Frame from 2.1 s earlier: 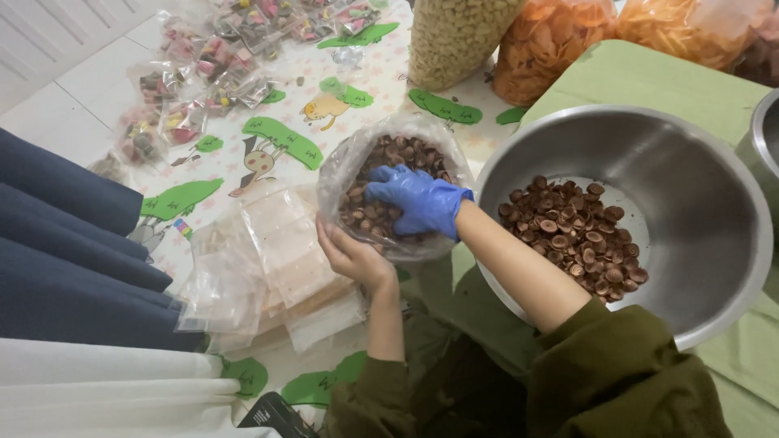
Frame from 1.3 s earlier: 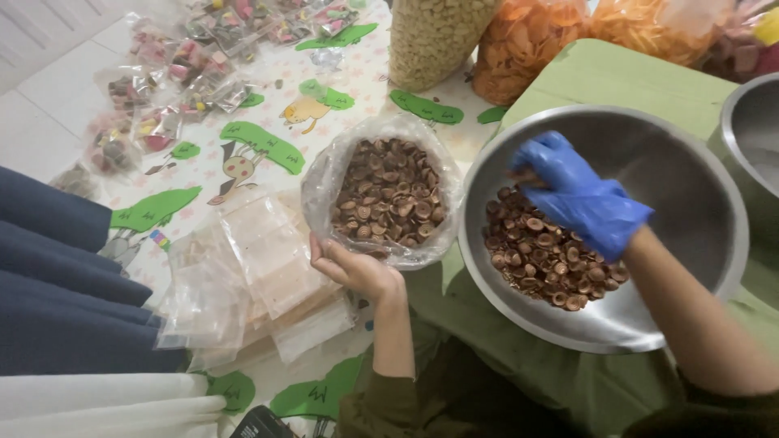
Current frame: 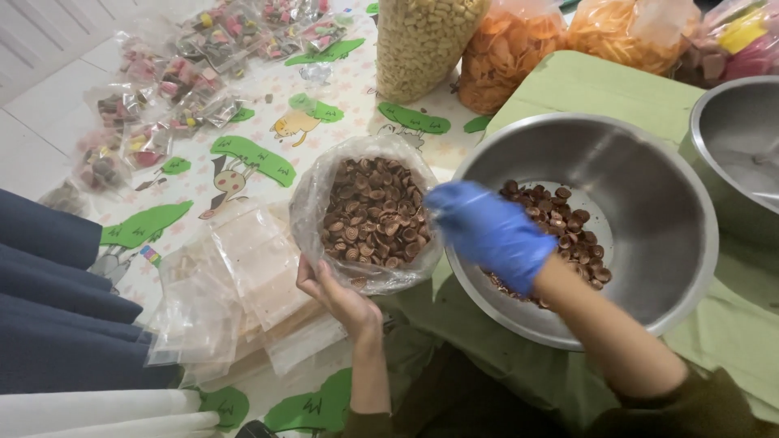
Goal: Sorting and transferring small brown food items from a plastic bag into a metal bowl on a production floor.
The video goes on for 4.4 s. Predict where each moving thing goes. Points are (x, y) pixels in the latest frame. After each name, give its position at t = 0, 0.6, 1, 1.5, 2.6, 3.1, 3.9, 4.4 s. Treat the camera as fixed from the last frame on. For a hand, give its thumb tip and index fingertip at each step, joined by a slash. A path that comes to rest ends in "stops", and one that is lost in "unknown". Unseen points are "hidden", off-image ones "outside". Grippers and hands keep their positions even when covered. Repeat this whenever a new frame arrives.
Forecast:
handful of brown cereal pieces: hidden hidden hidden hidden hidden (359, 212) (536, 180) hidden
left hand: (320, 261)/(300, 255) (323, 261)/(309, 255) (327, 261)/(310, 253) (328, 262)/(305, 254) (334, 262)/(304, 256) (336, 256)/(308, 251) (339, 260)/(306, 256) (340, 262)/(306, 257)
right hand: (443, 226)/(429, 210) (405, 266)/(347, 227) (402, 247)/(353, 221) (392, 209)/(379, 192) (394, 256)/(350, 227) (386, 227)/(350, 222) (512, 196)/(507, 182) (375, 243)/(359, 196)

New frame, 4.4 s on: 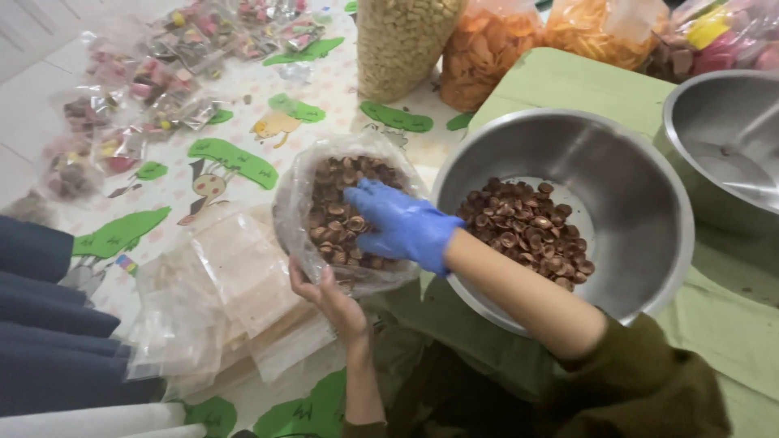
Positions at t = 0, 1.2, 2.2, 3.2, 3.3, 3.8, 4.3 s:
handful of brown cereal pieces: hidden hidden hidden hidden hidden (356, 193) (495, 160)
right hand: (361, 242)/(344, 195) (367, 255)/(322, 218) (470, 158)/(480, 134) (359, 242)/(342, 222) (358, 238)/(345, 212) (354, 205)/(354, 188) (475, 179)/(475, 154)

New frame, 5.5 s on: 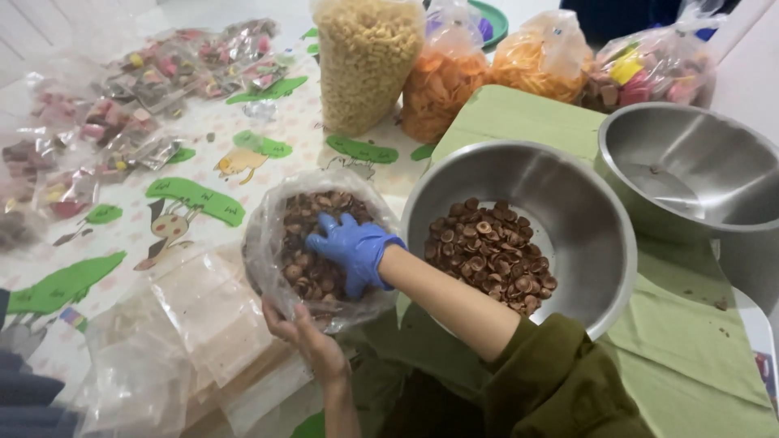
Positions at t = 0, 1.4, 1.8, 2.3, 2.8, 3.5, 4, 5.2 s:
handful of brown cereal pieces: hidden (451, 194) (457, 219) hidden hidden hidden hidden hidden
right hand: (357, 295)/(303, 240) (454, 214)/(443, 204) (445, 235)/(441, 202) (332, 295)/(296, 243) (353, 272)/(313, 254) (358, 216)/(334, 224) (476, 218)/(458, 214) (329, 315)/(335, 311)

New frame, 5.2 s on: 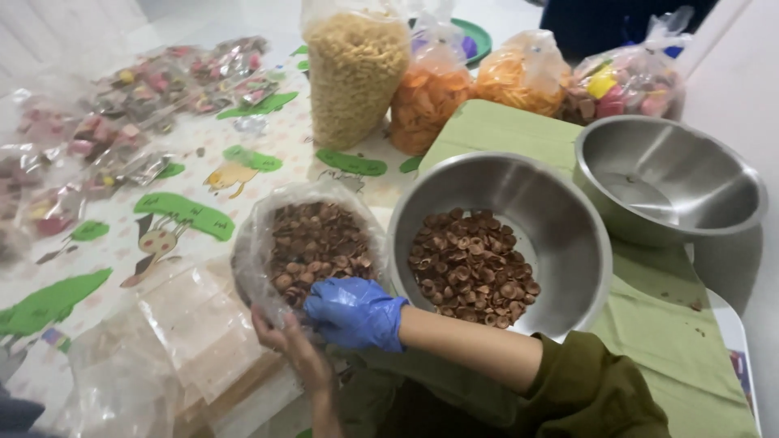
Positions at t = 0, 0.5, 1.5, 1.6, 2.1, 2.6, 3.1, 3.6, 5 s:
right hand: (319, 326)/(326, 322) (464, 240)/(452, 242) (354, 288)/(318, 252) (359, 297)/(308, 259) (319, 269)/(322, 237) (338, 263)/(324, 261) (357, 235)/(342, 221) (418, 239)/(419, 226) (341, 282)/(302, 266)

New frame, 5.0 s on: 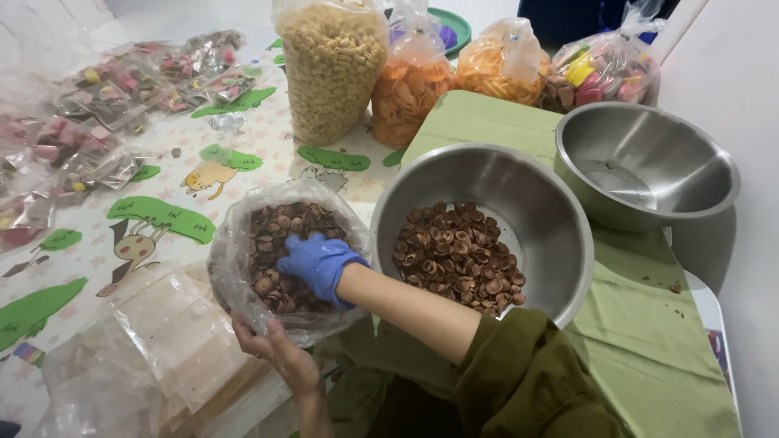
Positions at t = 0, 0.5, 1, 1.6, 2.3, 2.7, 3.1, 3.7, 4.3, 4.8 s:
handful of brown cereal pieces: hidden (293, 252) (302, 236) (451, 208) hidden hidden hidden hidden hidden hidden
right hand: (326, 279)/(285, 264) (316, 273)/(291, 262) (297, 238)/(291, 235) (443, 225)/(434, 205) (295, 281)/(257, 260) (311, 270)/(282, 268) (300, 310)/(263, 272) (303, 304)/(266, 270) (305, 276)/(275, 261) (290, 253)/(267, 237)

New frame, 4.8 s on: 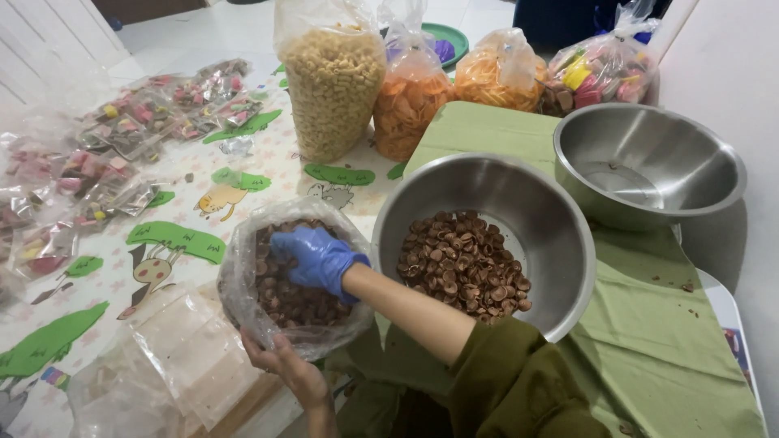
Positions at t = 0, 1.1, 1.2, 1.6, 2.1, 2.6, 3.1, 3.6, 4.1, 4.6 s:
handful of brown cereal pieces: (284, 255) (451, 225) hidden hidden hidden hidden hidden hidden hidden hidden
right hand: (296, 268)/(274, 254) (448, 240)/(436, 224) (430, 244)/(427, 224) (300, 303)/(284, 269) (287, 319)/(268, 252) (299, 314)/(279, 275) (307, 285)/(287, 274) (309, 262)/(281, 259) (439, 229)/(429, 228) (359, 261)/(346, 236)

